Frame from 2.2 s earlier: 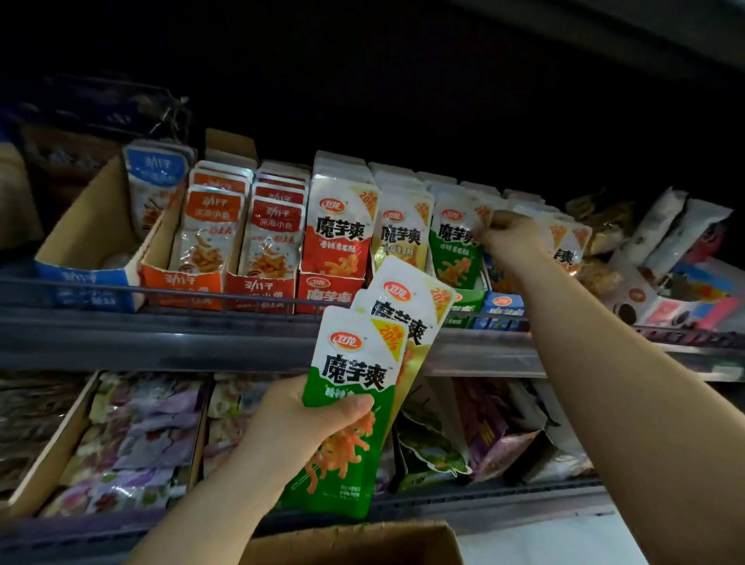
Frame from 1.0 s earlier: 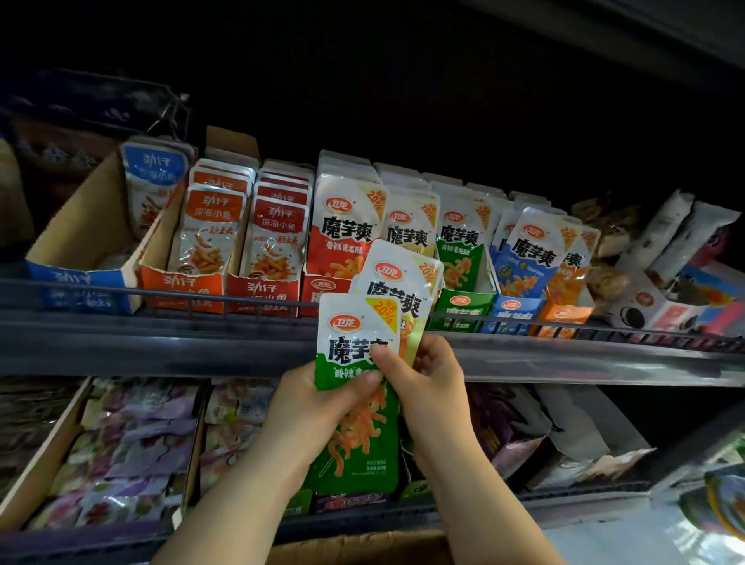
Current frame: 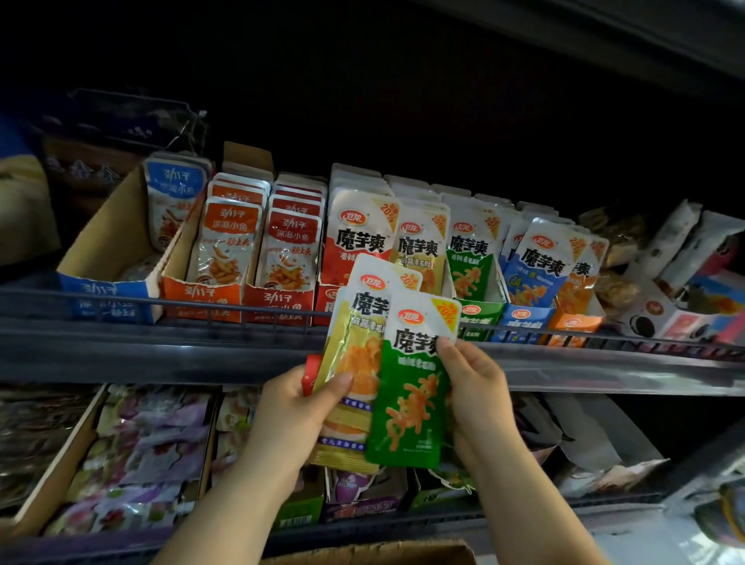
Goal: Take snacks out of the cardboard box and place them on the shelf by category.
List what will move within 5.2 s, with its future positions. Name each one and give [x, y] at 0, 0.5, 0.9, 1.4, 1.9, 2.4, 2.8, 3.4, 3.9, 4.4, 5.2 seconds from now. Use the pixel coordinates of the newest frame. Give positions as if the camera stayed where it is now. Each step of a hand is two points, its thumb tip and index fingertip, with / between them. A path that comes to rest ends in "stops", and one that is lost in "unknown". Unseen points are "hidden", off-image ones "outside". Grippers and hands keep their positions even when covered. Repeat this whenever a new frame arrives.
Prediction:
green konjac snack packet: [412, 380] [534, 227] [512, 215] [474, 249] [479, 253] [481, 275] stops
pair of yellow konjac snack packets: [355, 363] [371, 363] [374, 359] [371, 360] [370, 368] [362, 410] [362, 412] [503, 202] [442, 242] [425, 254] [415, 258]
red konjac snack packet: [312, 373] [315, 372] [318, 369] [314, 371] [313, 376] [295, 404] [288, 410] [321, 419] [308, 397] [307, 415] [348, 331]
left hand: [351, 369]/[359, 369] [354, 371]/[360, 375] [356, 366]/[364, 373] [350, 373]/[358, 375] [351, 377]/[357, 379] [341, 410]/[342, 406] [286, 368]/[320, 400] [319, 391]/[341, 431] [315, 396]/[332, 421] [303, 421]/[315, 421] [331, 374]/[335, 352]
right hand: [432, 336]/[417, 348] [565, 216]/[558, 222] [541, 203]/[535, 209] [488, 258]/[482, 261] [480, 266]/[513, 220] [380, 343]/[374, 347] [384, 360]/[381, 353] [515, 188]/[519, 176] [437, 237]/[444, 225] [428, 262]/[451, 228] [377, 295]/[381, 288]

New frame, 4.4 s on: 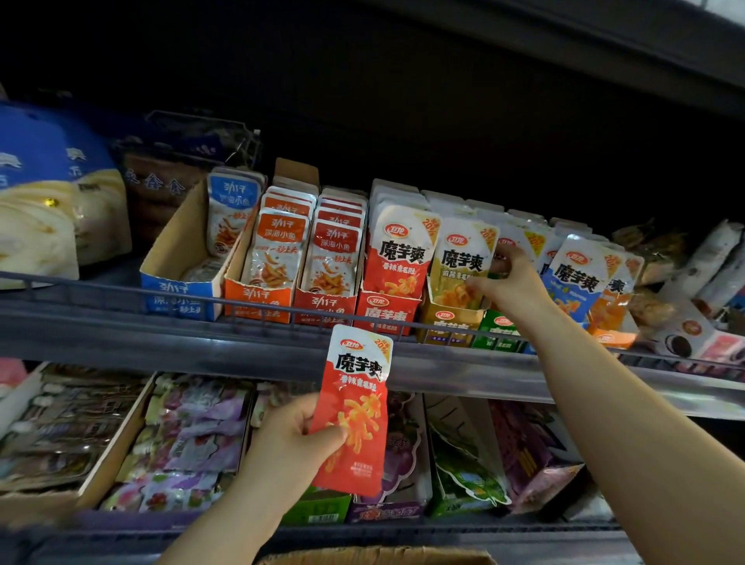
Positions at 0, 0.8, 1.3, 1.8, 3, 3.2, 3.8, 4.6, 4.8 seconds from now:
pair of yellow konjac snack packets: [462, 266] [470, 229] stops
red konjac snack packet: [353, 410] [394, 334] [430, 237] [424, 243] [417, 242] [410, 254] [410, 263] [401, 265] [402, 262]
left hand: [349, 416]/[362, 415] [377, 373]/[382, 352] [376, 315]/[361, 255] [376, 322]/[360, 260] [377, 320]/[360, 260] [367, 277]/[363, 242] [377, 260]/[373, 253] stops
right hand: [464, 274]/[486, 242] [421, 302]/[426, 296] [456, 205]/[468, 208] [456, 204]/[463, 206] [426, 234]/[443, 220] [403, 264]/[418, 259] [409, 261]/[419, 254] [399, 272]/[396, 266] [398, 277]/[405, 278]

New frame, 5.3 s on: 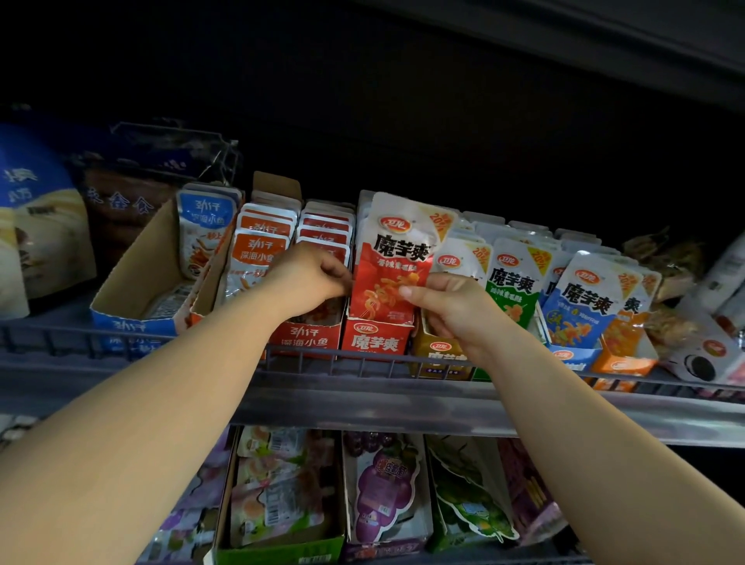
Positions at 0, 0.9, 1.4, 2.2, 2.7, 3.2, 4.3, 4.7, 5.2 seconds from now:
red konjac snack packet: [396, 261] [396, 273] [407, 259] [392, 269] [412, 257] [399, 258] [386, 272] [394, 273] [388, 290]
left hand: [351, 281]/[354, 273] [358, 280]/[358, 278] [354, 280]/[356, 277] [354, 278]/[356, 273] [365, 278]/[361, 277] [372, 301]/[350, 302] [376, 286]/[346, 293] [385, 269]/[359, 278] [340, 303]/[326, 298]
right hand: [399, 291]/[390, 291] [391, 287]/[405, 293] [408, 279]/[415, 294] [389, 292]/[402, 301] [407, 272]/[414, 271] [404, 272]/[422, 290] [398, 277]/[411, 286] [408, 282]/[414, 290] [441, 300]/[447, 271]

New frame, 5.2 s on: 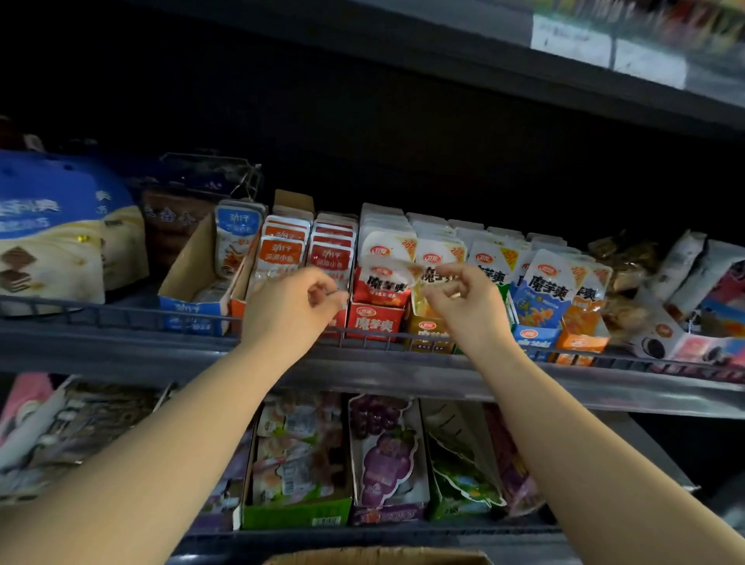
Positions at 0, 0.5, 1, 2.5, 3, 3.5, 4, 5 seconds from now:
red konjac snack packet: hidden outside outside outside outside outside outside [410, 504]
blue and white fish snack packet: hidden outside outside outside outside outside outside [362, 448]
left hand: [347, 284]/[337, 281] [307, 534]/[304, 515] outside outside outside outside outside/[293, 562] [389, 483]/[380, 471]
right hand: [423, 282]/[428, 261] [394, 498]/[391, 499] outside outside outside outside outside [397, 501]/[406, 502]

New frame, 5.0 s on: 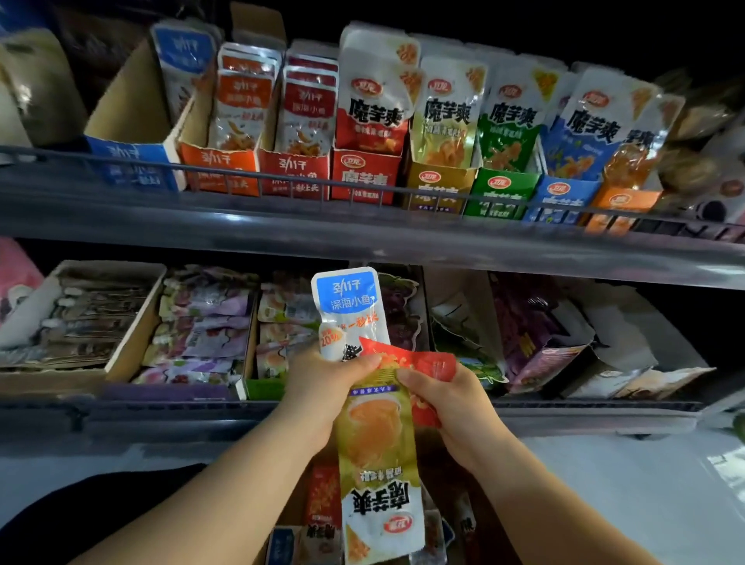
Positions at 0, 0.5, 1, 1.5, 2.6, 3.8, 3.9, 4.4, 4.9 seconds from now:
yellow konjac snack packet: [380, 466] [352, 393] [418, 352] [558, 150] [455, 111] [439, 77] stops
red konjac snack packet: [402, 370] [342, 316] [329, 334] [357, 293] [349, 301] [356, 306] [365, 295] [487, 236] [323, 129]
blue and white fish snack packet: [350, 317] [267, 282] [307, 284] [307, 207] [292, 204] [283, 206] [285, 200] [323, 225] [171, 191]
left hand: [381, 352]/[370, 339] [312, 299]/[300, 299] [343, 315]/[333, 312] [335, 243]/[329, 240] [327, 251]/[326, 247] [320, 244]/[320, 240] [314, 236]/[324, 232] [328, 239]/[333, 236] [181, 198]/[180, 193]
right hand: [389, 369]/[399, 369] [375, 449]/[368, 429] [458, 343]/[451, 343] [595, 125]/[611, 114] [459, 86]/[476, 49] [335, 295]/[346, 262] [347, 288]/[362, 270] [478, 224]/[474, 224] [324, 120]/[326, 111]

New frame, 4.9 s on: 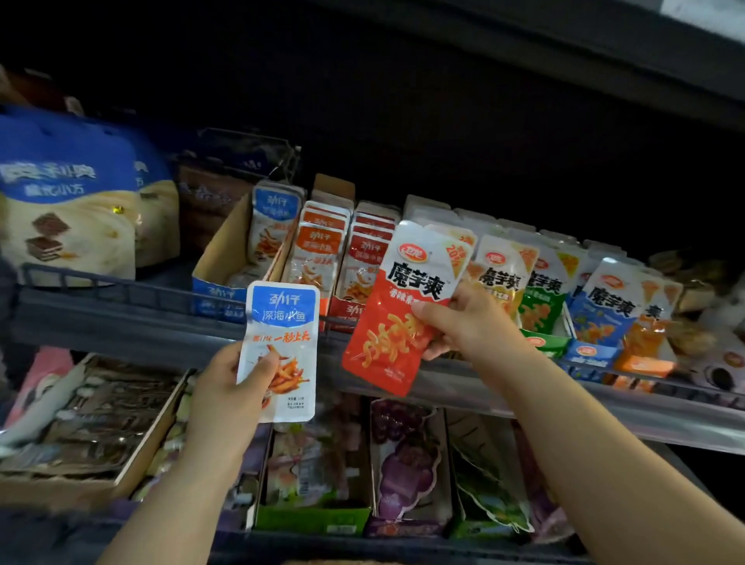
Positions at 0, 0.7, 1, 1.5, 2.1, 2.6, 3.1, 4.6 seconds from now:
red konjac snack packet: [407, 308] [430, 275] [455, 244] [444, 261] [440, 267] [445, 275] [439, 274] hidden
blue and white fish snack packet: [279, 352] [293, 358] [305, 360] [325, 367] [331, 367] [324, 368] [330, 362] [268, 217]
left hand: [272, 346]/[273, 341] [285, 350]/[288, 346] [300, 349]/[297, 348] [318, 355]/[318, 352] [323, 355]/[325, 354] [318, 354]/[319, 353] [322, 354]/[325, 350] [240, 344]/[221, 302]
right hand: [407, 298]/[414, 297] [439, 251]/[439, 271] [462, 227]/[456, 246] [455, 249]/[452, 284] [447, 266]/[450, 293] [442, 285]/[454, 295] [482, 265]/[497, 265] [278, 174]/[276, 170]

